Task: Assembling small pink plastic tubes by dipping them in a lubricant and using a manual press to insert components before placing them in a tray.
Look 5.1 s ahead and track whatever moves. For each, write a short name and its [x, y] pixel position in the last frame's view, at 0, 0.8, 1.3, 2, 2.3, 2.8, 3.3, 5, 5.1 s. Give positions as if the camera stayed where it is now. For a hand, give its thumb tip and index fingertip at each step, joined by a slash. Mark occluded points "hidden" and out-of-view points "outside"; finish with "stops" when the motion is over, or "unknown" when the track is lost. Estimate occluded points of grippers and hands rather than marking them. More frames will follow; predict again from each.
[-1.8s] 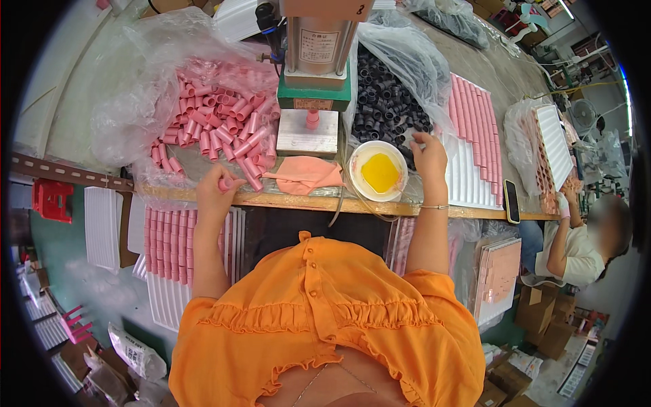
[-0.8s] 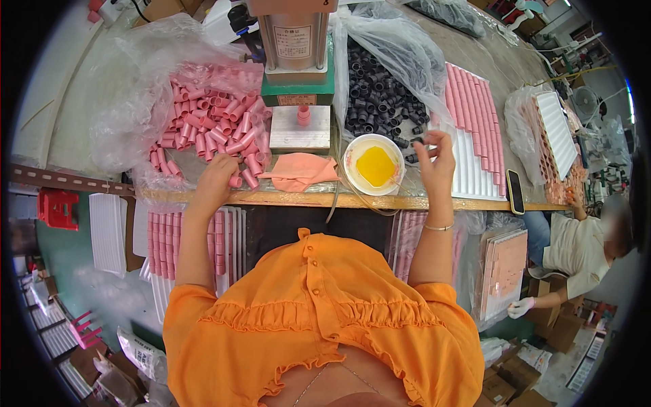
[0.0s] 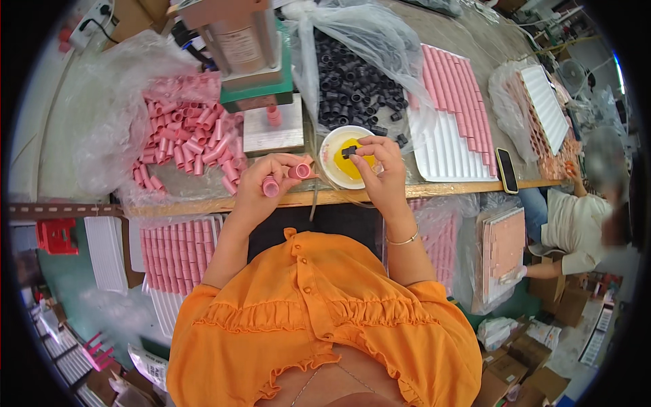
assembled pink tube: [271, 187] [282, 171] [278, 176] [259, 119] [227, 153] [272, 181] [175, 179] [287, 173] [298, 171]
assembled pink tube: [274, 115] [274, 115] [274, 115] [254, 130] [245, 137] [285, 174] [174, 166] [293, 161] [306, 160]
pink tube shell: [299, 171] [307, 152] [296, 154] [281, 118] [273, 117] stops
black plastic insert: [349, 152] [317, 152] [309, 155] hidden hidden hidden hidden hidden hidden
pink tube cap: hidden [463, 130] [321, 153] [283, 112] [271, 111] stops
pink tube shell: hidden hidden hidden hidden hidden hidden hidden [300, 147] [314, 146]
black plastic insert: hidden hidden hidden hidden hidden hidden [393, 133] [345, 153] [334, 153]
left hand: [301, 180]/[278, 181] [302, 165]/[288, 166] [293, 170]/[273, 166] [271, 118]/[266, 103] [253, 152]/[236, 151] [295, 183]/[275, 178] [197, 165]/[189, 159] [294, 151]/[295, 150] [305, 150]/[311, 148]
right hand: [353, 162]/[358, 157] [458, 135]/[470, 138] [324, 164]/[321, 137] [284, 128]/[288, 113] [284, 134]/[291, 110] [286, 171]/[290, 164] [392, 133]/[395, 125] [347, 161]/[351, 158] [336, 163]/[342, 157]

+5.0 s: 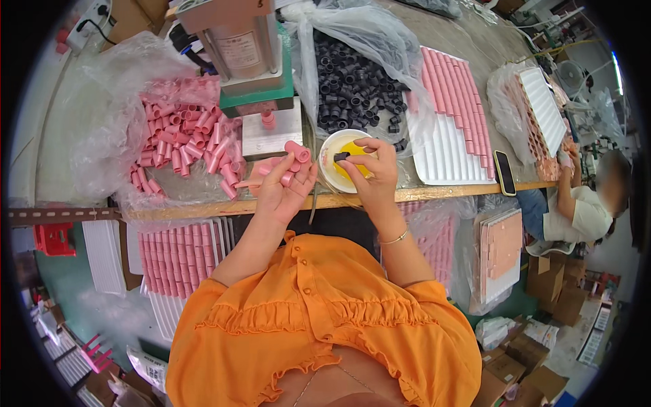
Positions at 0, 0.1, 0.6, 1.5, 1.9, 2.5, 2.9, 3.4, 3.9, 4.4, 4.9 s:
assembled pink tube: [284, 177] [295, 175] [282, 166] [255, 173] [255, 130] [254, 204] [258, 247] [225, 306] [222, 311] hidden hidden
assembled pink tube: [290, 166] [303, 164] [295, 153] hidden hidden [259, 189] [253, 237] [213, 304] [211, 313] hidden hidden
pink tube shell: [269, 121] [269, 121] [269, 121] [269, 121] [271, 142] [278, 185] [260, 220] [214, 293] hidden hidden hidden
pink tube cap: [267, 115] [267, 115] [267, 115] [267, 115] [272, 136] [282, 182] [261, 219] hidden hidden hidden hidden
pink tube shell: [297, 152] [311, 150] [312, 146] [253, 154] [276, 123] [270, 120] stops
black plastic insert: [342, 157] [332, 157] [326, 156] [274, 152] hidden hidden hidden hidden hidden hidden hidden
pink tube cap: hidden hidden hidden [287, 147] [276, 119] [268, 114] stops
left hand: [291, 155]/[292, 154] [302, 155]/[308, 152] [312, 153]/[309, 145] [278, 156]/[254, 145] [264, 124]/[251, 109] [278, 199]/[261, 184] [260, 241]/[252, 224] [225, 304]/[213, 299] [230, 303]/[206, 309] [205, 302]/[193, 303] [234, 182]/[222, 179]
right hand: [344, 165]/[349, 162] [334, 168]/[340, 161] [455, 138]/[469, 140] [294, 159]/[293, 141] [271, 132]/[275, 111] [278, 190]/[283, 181] [279, 209]/[292, 204] [379, 102]/[388, 106] [387, 103]/[390, 98] [400, 96]/[398, 90] [391, 142]/[395, 142]

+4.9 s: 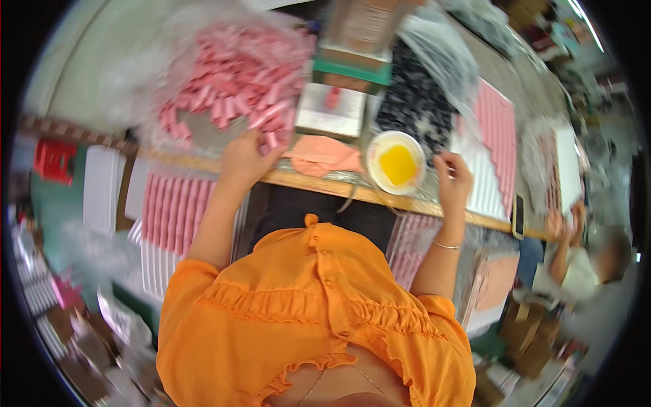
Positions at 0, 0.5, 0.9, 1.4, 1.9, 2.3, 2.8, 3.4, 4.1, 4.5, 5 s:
pink tube shell: [333, 100] [333, 100] [333, 100] [333, 100] [333, 100] [333, 100] [333, 100] [333, 100] [334, 102] [305, 151] [352, 176]
pink tube cap: [335, 93] [335, 93] [335, 93] [335, 93] [335, 93] [335, 93] [335, 93] [335, 93] [320, 118] [311, 134] [361, 173]
pink tube shell: hidden [308, 155] [351, 143] [351, 171] [357, 174] [345, 168] [357, 161] [329, 165] [349, 105] [336, 100] [336, 100]
black plastic insert: [449, 166] [393, 161] [397, 168] [381, 166] [367, 175] [344, 162] [361, 163] [337, 170] hidden hidden hidden
pink tube cap: hidden hidden hidden hidden hidden hidden [512, 209] [357, 173] [352, 101] [339, 94] [339, 94]
left hand: [276, 148]/[264, 141] [306, 160]/[304, 142] [349, 156]/[358, 148] [342, 147]/[352, 152] [348, 149]/[356, 153] [336, 143]/[344, 143] [344, 139]/[351, 140] [332, 153]/[330, 150] [324, 103]/[325, 85] [299, 141]/[312, 129] [355, 187]/[349, 158]
right hand: [439, 159]/[442, 160] [396, 166]/[398, 161] [406, 169]/[401, 168] [386, 176]/[393, 173] [376, 185]/[383, 180] [487, 191]/[497, 194] [509, 207]/[511, 214] [348, 184]/[351, 165] [341, 117]/[354, 101] [341, 128]/[354, 109] [361, 175]/[370, 171]

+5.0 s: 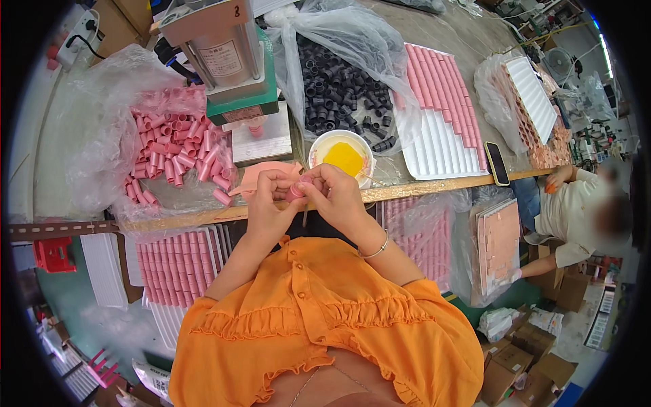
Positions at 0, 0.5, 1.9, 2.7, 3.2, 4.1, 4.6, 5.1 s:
pink tube shell: [295, 192] hidden hidden [360, 172] [343, 166] [306, 179] [318, 197] [309, 198]
pink tube shell: hidden [169, 179] [172, 179] [386, 172] [362, 165] [323, 176] [334, 192] [328, 197]
black plastic insert: hidden [384, 125] [388, 161] [414, 175] [372, 161] [331, 168] [349, 191] hidden
pink tube cap: hidden hidden hidden hidden hidden [481, 151] [362, 195] [339, 204]
left hand: [304, 200]/[287, 176] [180, 176]/[166, 179] [177, 191]/[168, 175] [378, 178]/[365, 173] [361, 176]/[350, 170] [324, 188]/[313, 183] [325, 202]/[321, 199] [331, 208]/[317, 201]
right hand: [302, 189]/[309, 182] [381, 128]/[393, 135] [390, 165]/[392, 165] [420, 181]/[422, 180] [464, 157]/[477, 155] [479, 151]/[486, 154] [355, 210]/[366, 192] [338, 222]/[343, 205]

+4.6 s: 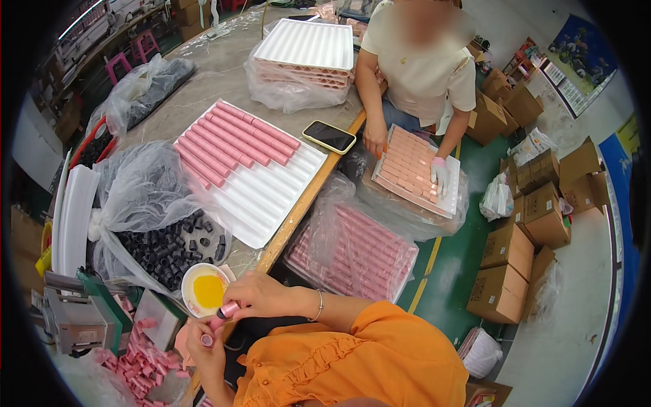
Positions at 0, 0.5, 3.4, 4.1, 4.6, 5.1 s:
pink tube shell: [206, 340] [201, 347] [101, 398] hidden hidden hidden
pink tube shell: [217, 323] [214, 332] [267, 207] [262, 209] [259, 212] [258, 213]
pink tube cap: [231, 308] [227, 328] [269, 198] [267, 202] [260, 204] [260, 205]
left hand: [220, 332]/[211, 338] [226, 334]/[209, 342] outside unknown
right hand: [238, 322]/[230, 305] [241, 336]/[231, 323] [255, 211]/[260, 203] [257, 212]/[262, 204] [249, 217]/[258, 206] [249, 217]/[257, 205]

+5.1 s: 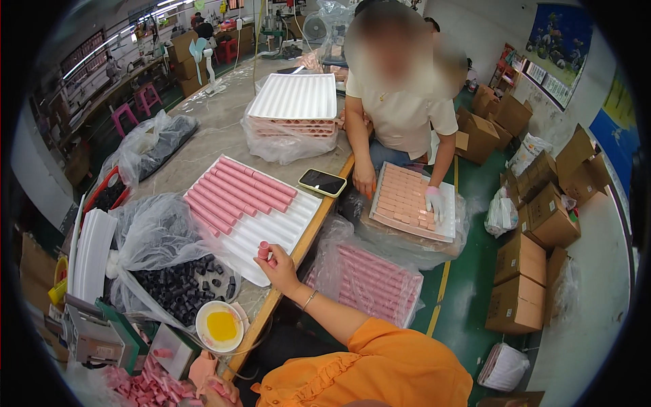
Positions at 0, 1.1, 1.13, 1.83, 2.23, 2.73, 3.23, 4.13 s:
pink tube shell: [165, 353] hidden hidden [157, 374] [187, 390] [221, 381] [219, 380] [230, 383]
pink tube cap: [158, 352] hidden hidden hidden [179, 386] hidden hidden hidden
pink tube shell: [263, 253] [267, 251] [267, 251] [162, 351] stops
pink tube cap: [264, 246] [267, 247] [266, 247] [156, 350] stops
left hand: [201, 382]/[219, 382] [202, 383]/[202, 388] [195, 383]/[195, 388] [164, 365]/[152, 362] [185, 399]/[180, 384] [229, 386]/[214, 361] [236, 377]/[208, 356] [236, 381]/[219, 369]
right hand: [257, 259]/[264, 249] [258, 258]/[262, 251] [262, 254]/[265, 246] [173, 343]/[171, 338] [178, 361]/[168, 341] [225, 380]/[220, 377] [225, 379]/[223, 373] [234, 387]/[232, 381]

